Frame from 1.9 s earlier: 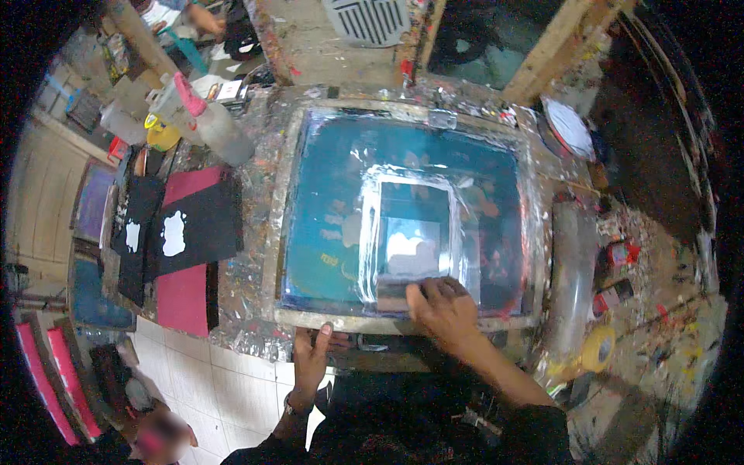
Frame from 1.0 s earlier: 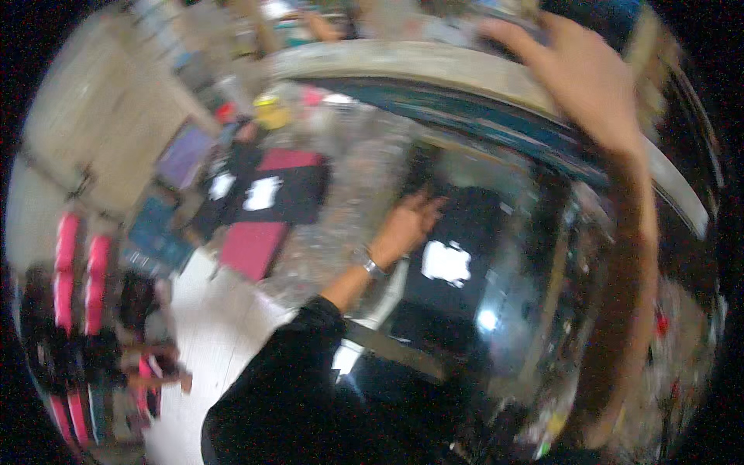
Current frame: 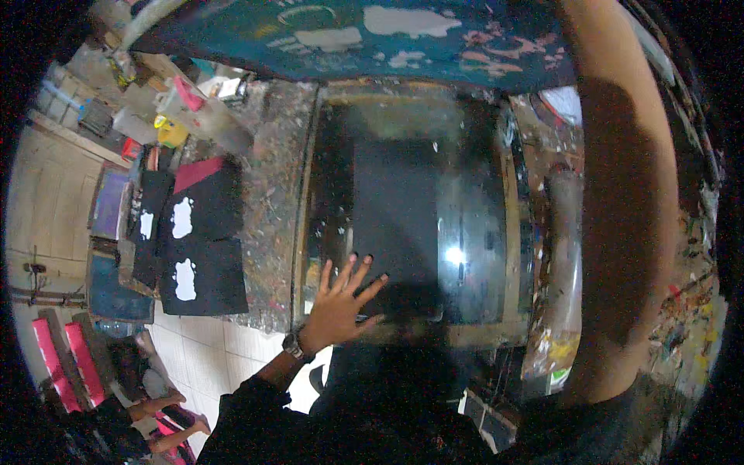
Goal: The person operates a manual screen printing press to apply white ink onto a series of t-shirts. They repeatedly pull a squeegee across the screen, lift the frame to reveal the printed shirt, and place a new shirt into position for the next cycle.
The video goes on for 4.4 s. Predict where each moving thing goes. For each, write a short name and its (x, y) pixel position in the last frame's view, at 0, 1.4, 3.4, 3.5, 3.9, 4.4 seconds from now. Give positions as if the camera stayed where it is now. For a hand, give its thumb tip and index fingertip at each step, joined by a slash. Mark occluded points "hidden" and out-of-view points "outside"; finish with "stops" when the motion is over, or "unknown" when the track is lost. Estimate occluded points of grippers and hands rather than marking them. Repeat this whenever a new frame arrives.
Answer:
wooden printing screen with blue mesh: (366, 35) (382, 183) (388, 193) (393, 190) (414, 143) (395, 32)
wooden squeegee: hidden (399, 217) (397, 277) (398, 278) (352, 122) (379, 29)
left hand: (382, 317)/(384, 277) (330, 297)/(323, 296) (320, 298)/(318, 296) (318, 296)/(316, 294) (241, 222)/(236, 213) (335, 185)/(332, 170)
right hand: outside (399, 224)/(409, 196) (401, 276)/(403, 258) (395, 281)/(401, 263) (320, 153)/(389, 107) outside

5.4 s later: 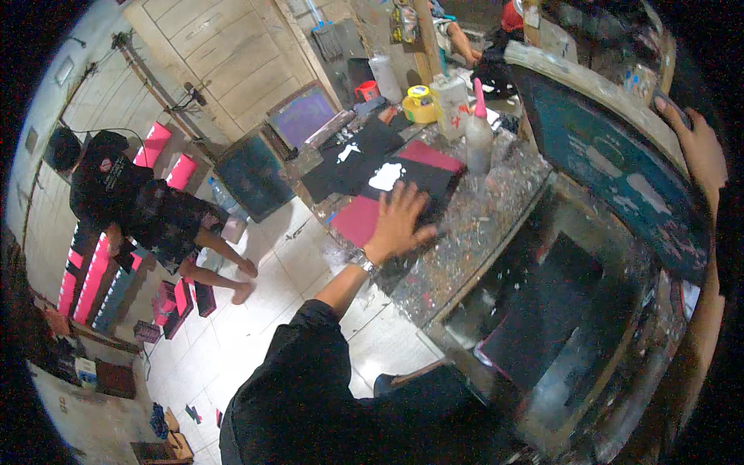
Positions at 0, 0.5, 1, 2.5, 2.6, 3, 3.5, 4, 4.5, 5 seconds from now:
wooden printing screen with blue mesh: (610, 169) hidden hidden hidden (621, 161) (626, 197) (567, 284) (557, 278) (556, 279) (564, 282)
wooden squeegee: (674, 113) hidden hidden hidden hidden hidden (556, 307) (576, 266) (579, 252) (532, 333)
black fabric piece: (393, 180) (412, 164) (374, 192) stops
left hand: (436, 231)/(423, 195) (428, 188)/(420, 172) (353, 188)/(346, 188) (486, 365)/(512, 339) (483, 363)/(507, 338) (486, 362)/(509, 333) (464, 310)/(457, 305) (462, 312)/(454, 315) (457, 312)/(451, 316) (451, 304)/(448, 305)

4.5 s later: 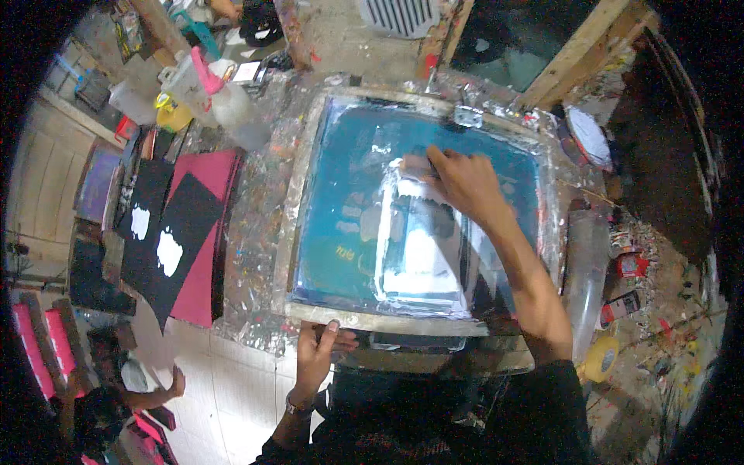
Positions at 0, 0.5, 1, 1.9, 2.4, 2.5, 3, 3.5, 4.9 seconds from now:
wooden printing screen with blue mesh: (418, 212) (430, 215) (558, 138) (447, 20) (466, 13) (474, 21) (472, 29) hidden (421, 208)
wooden squeegee: (430, 170) (426, 303) outside hidden hidden hidden hidden hidden (436, 173)
black fabric piece: (428, 256) (428, 256) (428, 256) (369, 273) (380, 270) (362, 269) (144, 217) stops
left hand: (332, 319)/(331, 322) (319, 322)/(319, 320) (386, 186)/(375, 149) (295, 299)/(287, 297) (310, 291)/(301, 281) (278, 275)/(265, 265) (144, 274)/(127, 280) (403, 342)/(407, 300) (328, 314)/(323, 313)
right hand: (431, 173)/(435, 155) (416, 313)/(430, 292) (508, 6)/(547, 35) outside outside outside outside unknown

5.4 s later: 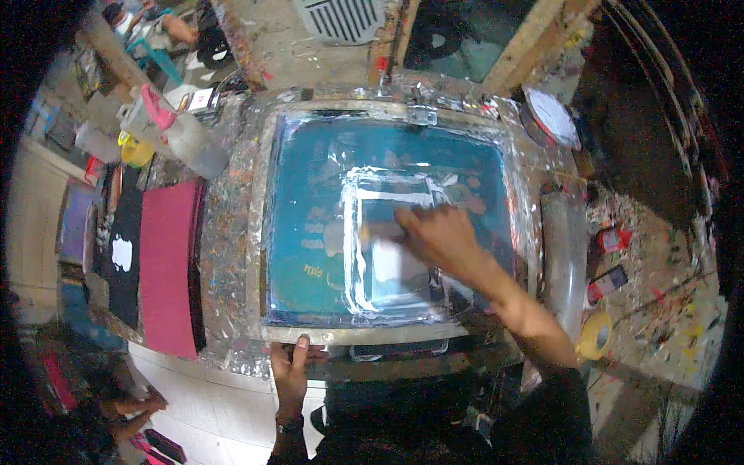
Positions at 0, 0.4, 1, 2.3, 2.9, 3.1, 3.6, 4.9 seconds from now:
wooden printing screen with blue mesh: (389, 221) (396, 224) (456, 122) hidden (442, 224) (396, 223) (390, 217) (392, 224)
wooden squeegee: (393, 232) (400, 312) (485, 15) hidden (432, 230) (391, 282) (392, 187) (400, 295)
left hand: (302, 337)/(298, 332) (301, 334)/(302, 333) (342, 201)/(317, 166) (379, 355)/(381, 318) (319, 320)/(287, 283) (303, 329)/(298, 322) (309, 337)/(306, 334) (304, 333)/(306, 334)
right hand: (397, 241)/(409, 223) (402, 316)/(408, 302) (438, 27)/(528, 33) unknown

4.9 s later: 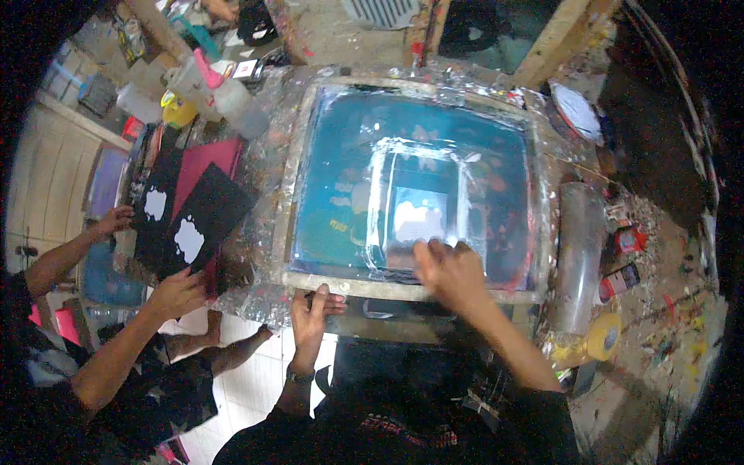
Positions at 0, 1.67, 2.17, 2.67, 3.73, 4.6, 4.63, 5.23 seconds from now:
wooden printing screen with blue mesh: (415, 189) (457, 20) (440, 24) (420, 29) (433, 182) (406, 189) stops
wooden squeegee: (416, 256) hidden hidden hidden (447, 194) (421, 199) (418, 220) (417, 223)
black fabric piece: hidden (343, 221) (149, 224) (141, 228) stops
left hand: (322, 285)/(323, 289) (244, 247)/(242, 245) (145, 274)/(136, 276) (387, 311)/(393, 273) (333, 258)/(314, 223) (336, 293)/(334, 294) (335, 296)/(333, 296) (334, 290)/(332, 290)

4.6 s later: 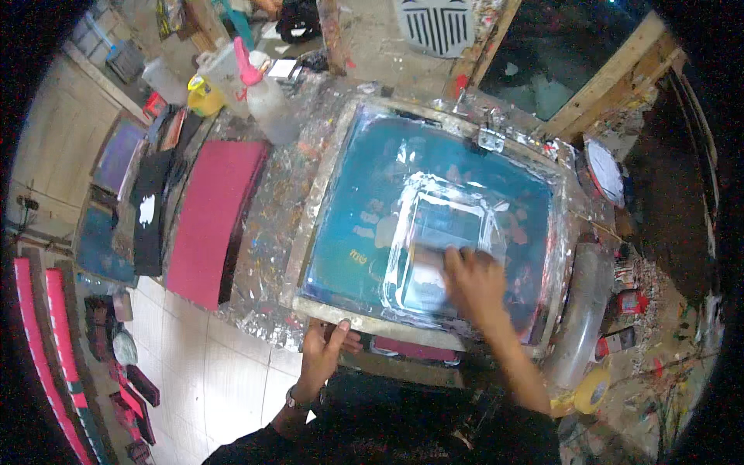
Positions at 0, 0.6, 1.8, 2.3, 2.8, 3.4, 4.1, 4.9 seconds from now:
wooden printing screen with blue mesh: (428, 227) (430, 227) (476, 61) (480, 63) (485, 67) (518, 185) (429, 224) (440, 223)
wooden squeegee: (439, 259) (438, 262) hidden hidden hidden (548, 114) (442, 248) (432, 306)
maroon fabric piece: (415, 349) (415, 349) (302, 209) (192, 241) stops
left hand: (344, 321)/(340, 320) (344, 315)/(340, 314) (238, 235)/(244, 229) (316, 306)/(294, 281) (395, 344)/(406, 305) (407, 329)/(398, 274) (346, 316)/(345, 318) (349, 311)/(348, 309)
right hand: (447, 265)/(454, 249) (444, 271)/(454, 256) outside unknown

